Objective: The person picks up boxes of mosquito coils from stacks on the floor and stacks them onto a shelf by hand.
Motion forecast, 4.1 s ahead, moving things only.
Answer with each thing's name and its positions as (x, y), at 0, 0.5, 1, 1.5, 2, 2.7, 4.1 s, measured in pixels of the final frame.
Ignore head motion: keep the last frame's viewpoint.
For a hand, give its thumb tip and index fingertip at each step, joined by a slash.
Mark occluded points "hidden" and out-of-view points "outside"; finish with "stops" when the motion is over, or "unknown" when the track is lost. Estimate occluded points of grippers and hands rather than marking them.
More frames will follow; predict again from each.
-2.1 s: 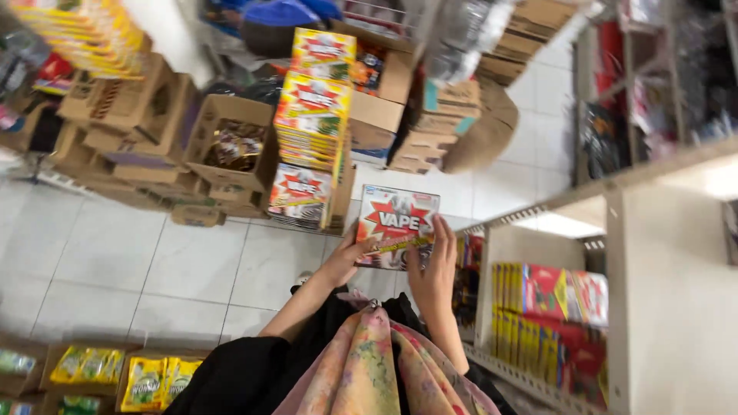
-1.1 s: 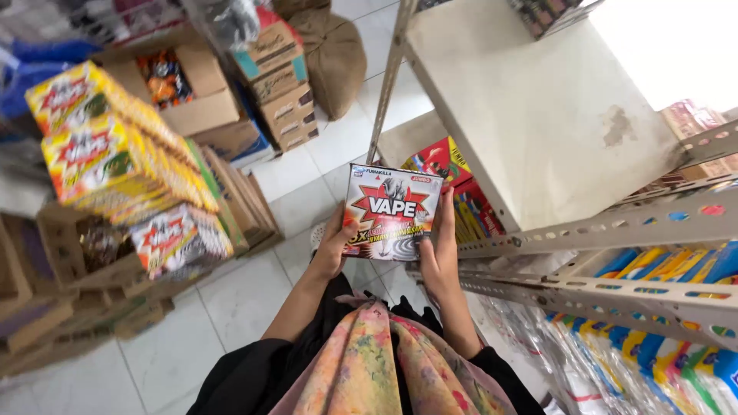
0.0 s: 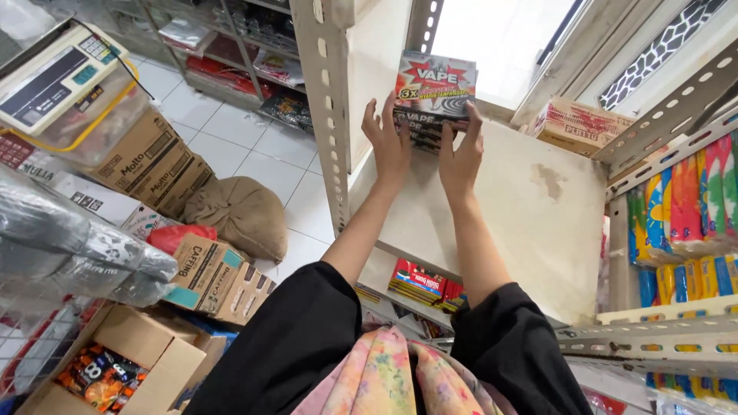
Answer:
white and red VAPE mosquito coil box: (436, 85) (429, 87) (419, 96) stops
left hand: (403, 121)/(393, 88) (408, 134)/(392, 101) (387, 160)/(375, 120) (326, 403)/(326, 385) outside outside outside
right hand: (449, 123)/(468, 101) (453, 125)/(467, 113) (446, 130)/(454, 127) (395, 188)/(411, 169) outside outside outside

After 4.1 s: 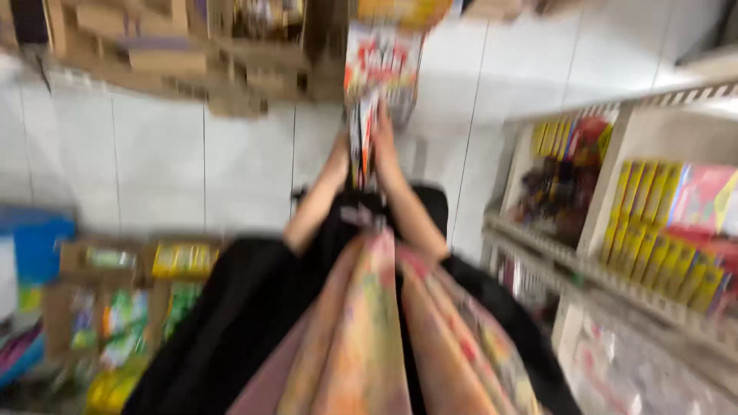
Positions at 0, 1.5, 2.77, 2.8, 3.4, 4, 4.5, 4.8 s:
white and red VAPE mosquito coil box: (364, 141) outside outside outside outside outside outside outside
left hand: (359, 176)/(357, 165) outside outside outside outside outside outside outside
right hand: (371, 136)/(376, 114) outside outside outside outside outside outside outside

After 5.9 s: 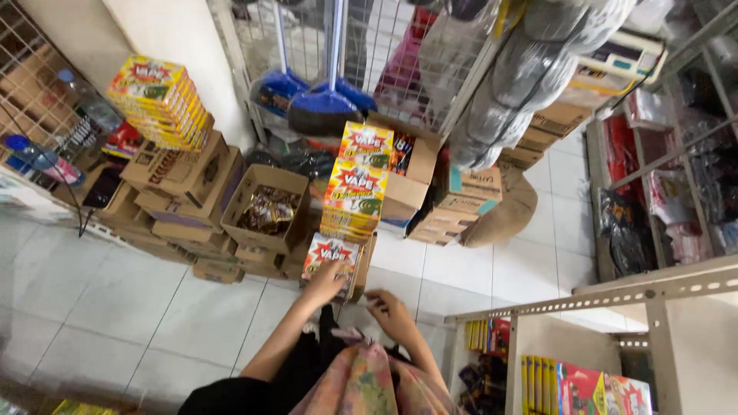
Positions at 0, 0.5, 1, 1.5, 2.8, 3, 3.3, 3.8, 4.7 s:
white and red VAPE mosquito coil box: (331, 259) (351, 279) (343, 282) (359, 274) outside outside (640, 405) outside outside
left hand: (348, 276)/(350, 264) (344, 279)/(338, 266) (330, 278)/(326, 282) (346, 270)/(345, 273) outside (564, 382)/(583, 370) (602, 369)/(617, 362) outside outside
right hand: (370, 308)/(369, 294) (350, 297)/(373, 272) (353, 276)/(363, 274) (377, 286)/(368, 292) outside outside outside outside outside

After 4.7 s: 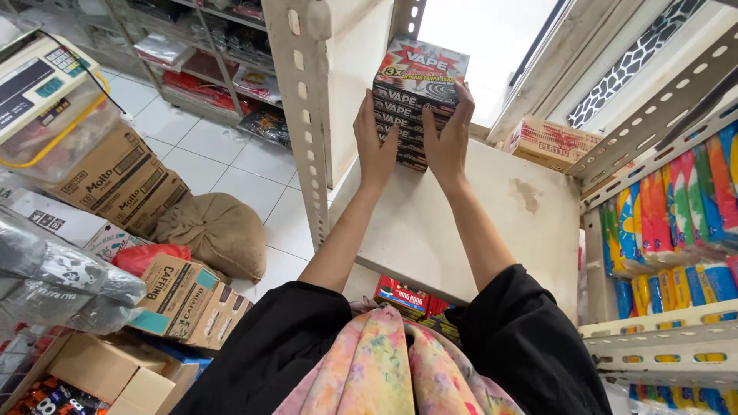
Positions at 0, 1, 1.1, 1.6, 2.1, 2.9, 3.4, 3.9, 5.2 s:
white and red VAPE mosquito coil box: (422, 74) (397, 66) (393, 58) stops
left hand: (394, 129)/(367, 92) (379, 134)/(330, 103) (368, 141)/(311, 116) outside outside outside outside outside outside
right hand: (429, 110)/(458, 82) (407, 121)/(445, 93) (399, 119)/(442, 94) (300, 392)/(287, 376) outside outside outside outside outside/(413, 404)

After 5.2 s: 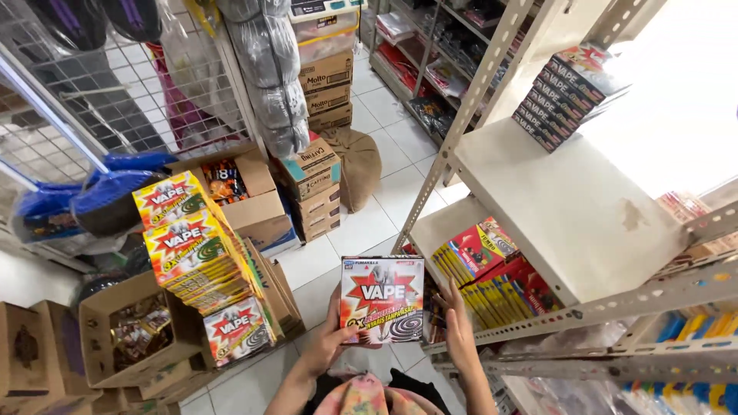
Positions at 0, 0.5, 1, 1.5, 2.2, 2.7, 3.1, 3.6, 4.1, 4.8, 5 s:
white and red VAPE mosquito coil box: (382, 300) (444, 284) (476, 221) (630, 57) (614, 65) (606, 60) stops
left hand: (354, 328)/(344, 285) (413, 305)/(409, 270) (442, 228)/(442, 206) (557, 100)/(553, 55) (565, 114)/(565, 71) (545, 110)/(562, 72) (345, 221)/(347, 209) (318, 380)/(311, 367) (307, 377)/(293, 365) (261, 374)/(248, 365) (245, 352)/(229, 341)
right hand: (448, 305)/(452, 277) (473, 311)/(469, 291) (472, 270)/(499, 243) (624, 114)/(677, 98) (603, 107)/(639, 99) (592, 89)/(645, 80) (471, 187)/(467, 168) (423, 265)/(415, 259) (358, 315)/(348, 309) (288, 333)/(282, 327) (275, 336)/(272, 323)

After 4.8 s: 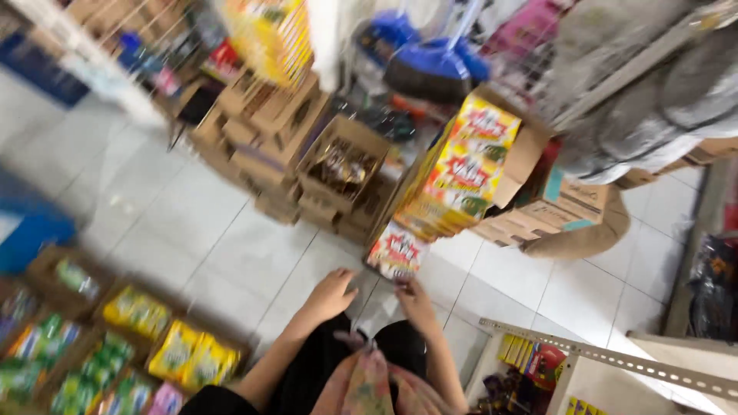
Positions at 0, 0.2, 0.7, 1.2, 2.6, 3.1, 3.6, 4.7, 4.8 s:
white and red VAPE mosquito coil box: (397, 251) (397, 251) (375, 244) (374, 241) (462, 310) (521, 363) (497, 339) outside outside
left hand: (356, 289)/(355, 272) (360, 261)/(360, 241) (368, 251)/(369, 232) (363, 245)/(359, 236) (420, 306)/(429, 277) (463, 339)/(474, 308) (454, 328)/(461, 298) (598, 394)/(618, 379) outside/(674, 403)
right hand: (396, 288)/(396, 277) (385, 276)/(392, 264) (372, 273)/(392, 265) (380, 266)/(381, 267) (450, 343)/(466, 332) (466, 347)/(502, 327) (518, 364)/(550, 350) outside outside

